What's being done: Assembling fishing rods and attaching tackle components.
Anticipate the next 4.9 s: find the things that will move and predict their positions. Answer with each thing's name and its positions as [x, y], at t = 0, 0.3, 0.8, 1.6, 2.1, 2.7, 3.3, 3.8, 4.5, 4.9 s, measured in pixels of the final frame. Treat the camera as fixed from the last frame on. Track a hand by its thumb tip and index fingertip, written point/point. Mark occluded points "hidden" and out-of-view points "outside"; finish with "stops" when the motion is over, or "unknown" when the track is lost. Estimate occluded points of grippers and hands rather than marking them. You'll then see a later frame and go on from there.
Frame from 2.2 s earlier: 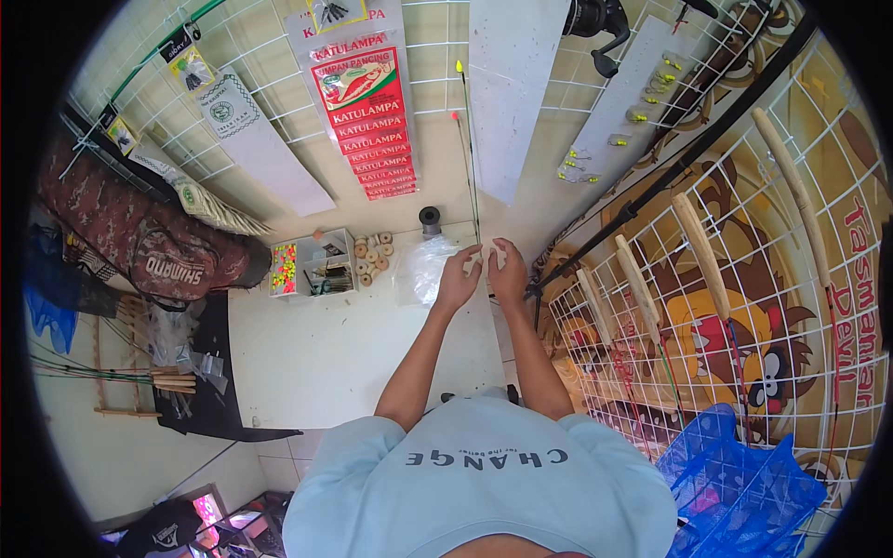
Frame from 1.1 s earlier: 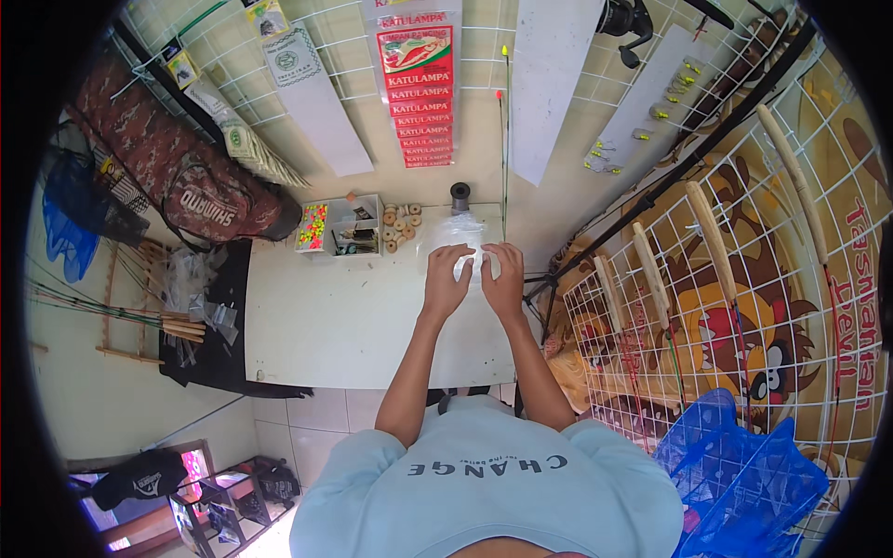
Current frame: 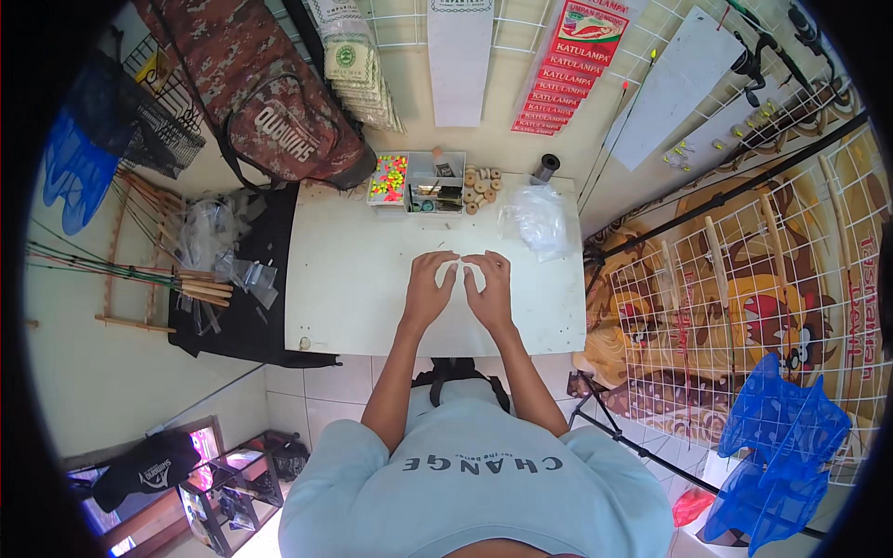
green fishing rod with wooden handle: hidden hidden hidden [139, 257] [139, 257] [133, 246] [134, 248] [139, 244] [149, 220] [151, 234]
left hand: [453, 269]/[456, 258] [450, 289]/[451, 275] [374, 303]/[375, 289] [197, 301]/[199, 296] [200, 290]/[199, 280] [200, 286]/[201, 281] [200, 289]/[200, 282] [196, 288]/[197, 283] [209, 287]/[207, 279] [218, 289]/[215, 281]
right hand: [468, 272]/[466, 262] [461, 285]/[459, 275] [389, 298]/[384, 287] [214, 302]/[211, 296] [211, 290]/[208, 283] [207, 288]/[208, 281] [209, 290]/[210, 283] [206, 290]/[207, 281] [219, 291]/[220, 281] [226, 296]/[227, 286]

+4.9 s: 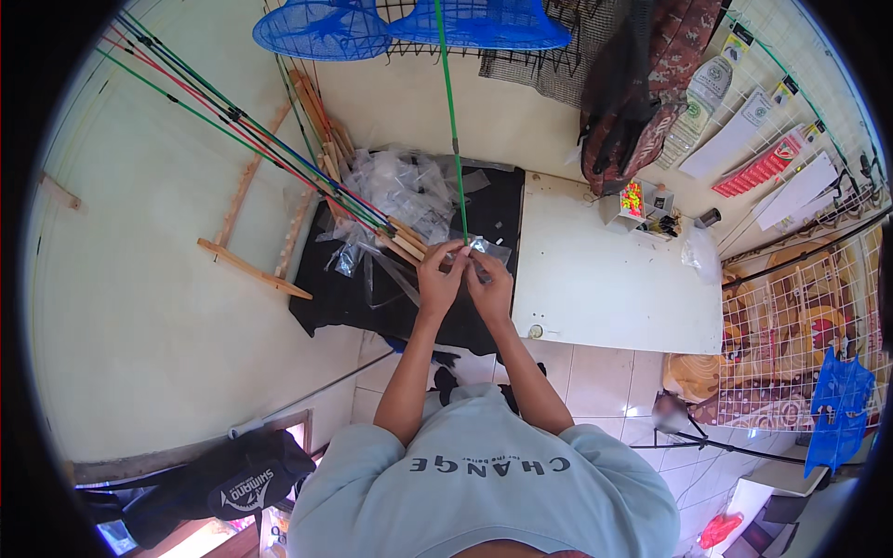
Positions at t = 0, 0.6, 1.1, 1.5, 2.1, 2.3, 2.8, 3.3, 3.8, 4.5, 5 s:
green fishing rod with wooden handle: [455, 145] [567, 165] [648, 185] [658, 185] [645, 167] [672, 180] [727, 183] [719, 191] [704, 187] stops
left hand: [465, 251]/[462, 242] [546, 268]/[545, 260] [613, 277]/[612, 267] [624, 267]/[624, 260] [637, 266]/[639, 258] [650, 263]/[653, 255] [686, 255]/[685, 247] [688, 255]/[685, 248] [686, 247]/[682, 239] [683, 248]/[679, 236] [677, 257]/[676, 250]
right hand: [468, 263]/[472, 252] [542, 277]/[545, 267] [606, 284]/[610, 278] [621, 278]/[622, 271] [635, 277]/[636, 269] [650, 275]/[648, 266] [684, 265]/[683, 258] [687, 259]/[685, 255] [678, 254]/[678, 249] [685, 251]/[685, 241] [692, 246]/[692, 237]

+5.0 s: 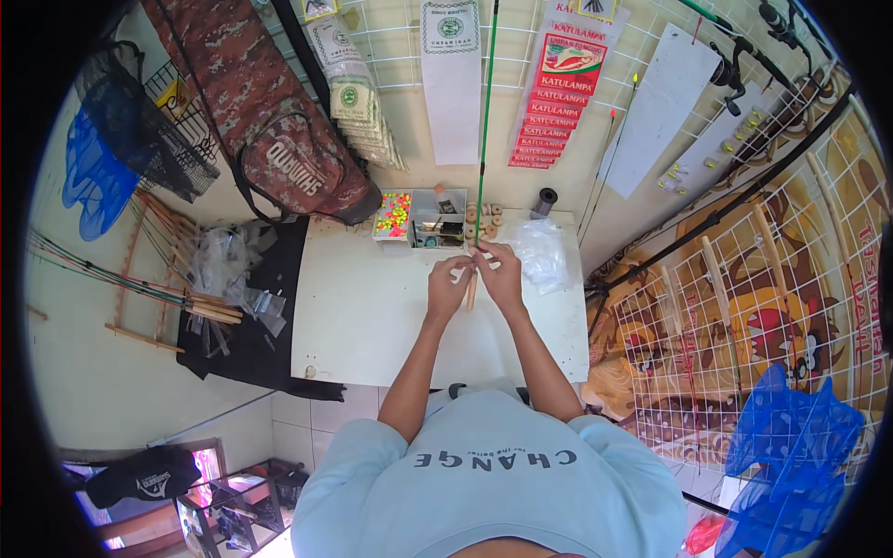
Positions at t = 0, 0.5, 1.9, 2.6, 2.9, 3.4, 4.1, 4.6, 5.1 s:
green fishing rod with wooden handle: [481, 167] [420, 171] [381, 170] [378, 166] [373, 166] stops
left hand: [469, 269]/[469, 261] [442, 271]/[442, 261] [422, 267]/[421, 261] [422, 273]/[414, 268] [440, 281]/[439, 276] [471, 283]/[471, 276] [469, 262]/[469, 246] [471, 255]/[470, 239] [470, 252]/[470, 238]
right hand: [473, 253]/[474, 241] [441, 256]/[442, 246] [437, 275]/[429, 264] [437, 275]/[439, 258] [456, 278]/[457, 262] [499, 279]/[501, 265] [491, 266]/[492, 255] [491, 263]/[491, 238] [495, 256]/[494, 246]

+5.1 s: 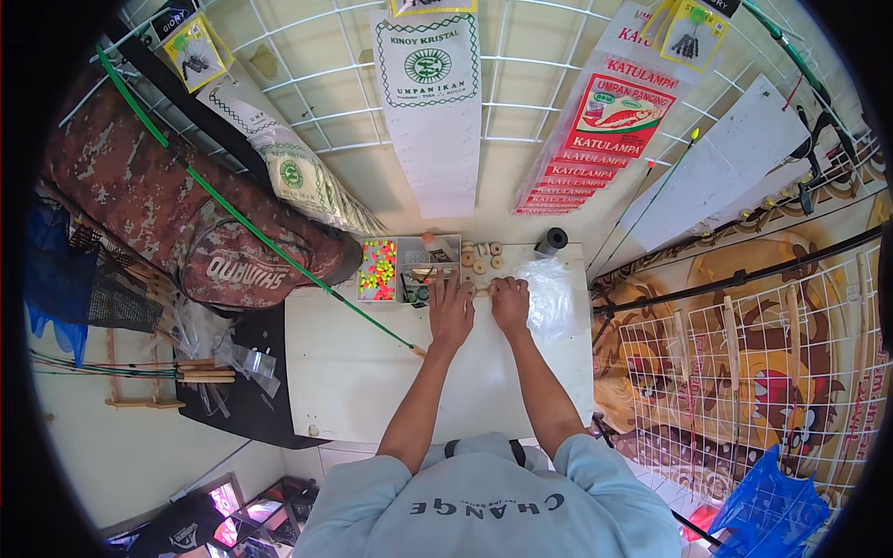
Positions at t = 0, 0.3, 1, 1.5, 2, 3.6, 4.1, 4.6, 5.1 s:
small wooden spool of fishing line: [494, 286] [498, 291] [492, 304] [497, 283] [489, 291] [480, 346] [464, 341] stops
left hand: [468, 300]/[467, 284] [474, 305]/[472, 286] [477, 319]/[475, 298] [465, 299]/[466, 286] [469, 303]/[468, 288] [482, 348]/[472, 331] [469, 346]/[461, 329] [471, 353]/[460, 332] [471, 354]/[466, 336]
right hand: [494, 294]/[493, 282] [498, 300]/[501, 281] [496, 316]/[498, 296] [499, 291]/[495, 273] [487, 302]/[488, 285] [490, 353]/[494, 347] [486, 347]/[491, 343] [478, 351]/[479, 344] [477, 347]/[483, 342]

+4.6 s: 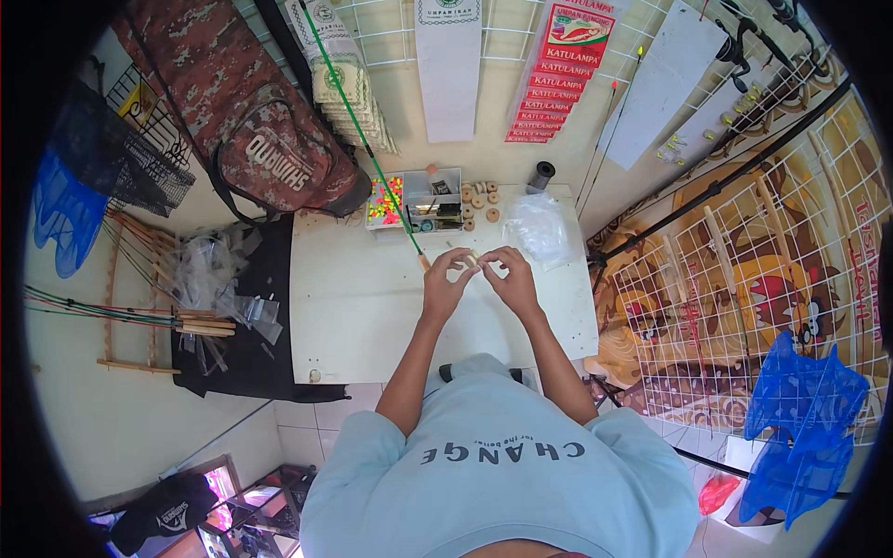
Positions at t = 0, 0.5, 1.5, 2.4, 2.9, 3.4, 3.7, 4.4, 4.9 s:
left hand: [476, 270]/[466, 250] [477, 271]/[472, 250] [480, 270]/[472, 255] [485, 270]/[476, 259] [480, 265]/[476, 246] [474, 263]/[474, 243] [469, 263]/[473, 244] [464, 258]/[469, 240] [468, 251]/[466, 236]
right hand: [484, 267]/[484, 261] [482, 264]/[487, 259] [491, 260]/[496, 257] [499, 250]/[502, 245] [499, 249]/[502, 245] [492, 253]/[489, 241] [487, 253]/[483, 242] [499, 236]/[497, 238] [501, 237]/[501, 239]

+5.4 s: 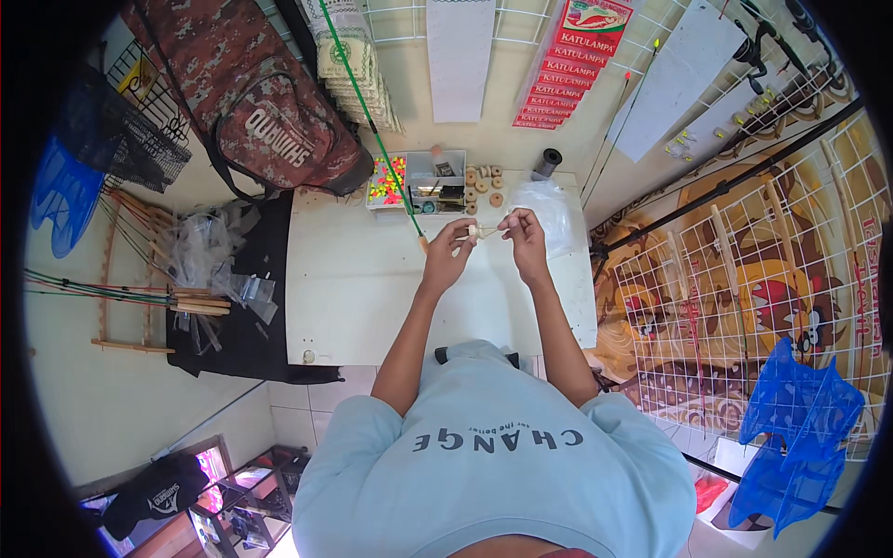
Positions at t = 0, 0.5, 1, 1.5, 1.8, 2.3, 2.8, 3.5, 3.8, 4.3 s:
left hand: [475, 240]/[473, 223] [472, 239]/[469, 221] [472, 243]/[468, 222] [471, 243]/[469, 223] [468, 241]/[467, 223] [468, 239]/[466, 221] [469, 240]/[468, 221] [464, 234]/[460, 215] [469, 239]/[462, 212] [461, 233]/[456, 214]
right hand: [508, 217]/[506, 219] [506, 220]/[507, 220] [492, 228]/[489, 214] [490, 236]/[488, 232] [514, 222]/[512, 217] [484, 238]/[486, 208] [502, 223]/[499, 220] [512, 222]/[512, 206] [481, 230]/[487, 202] [502, 213]/[498, 208]

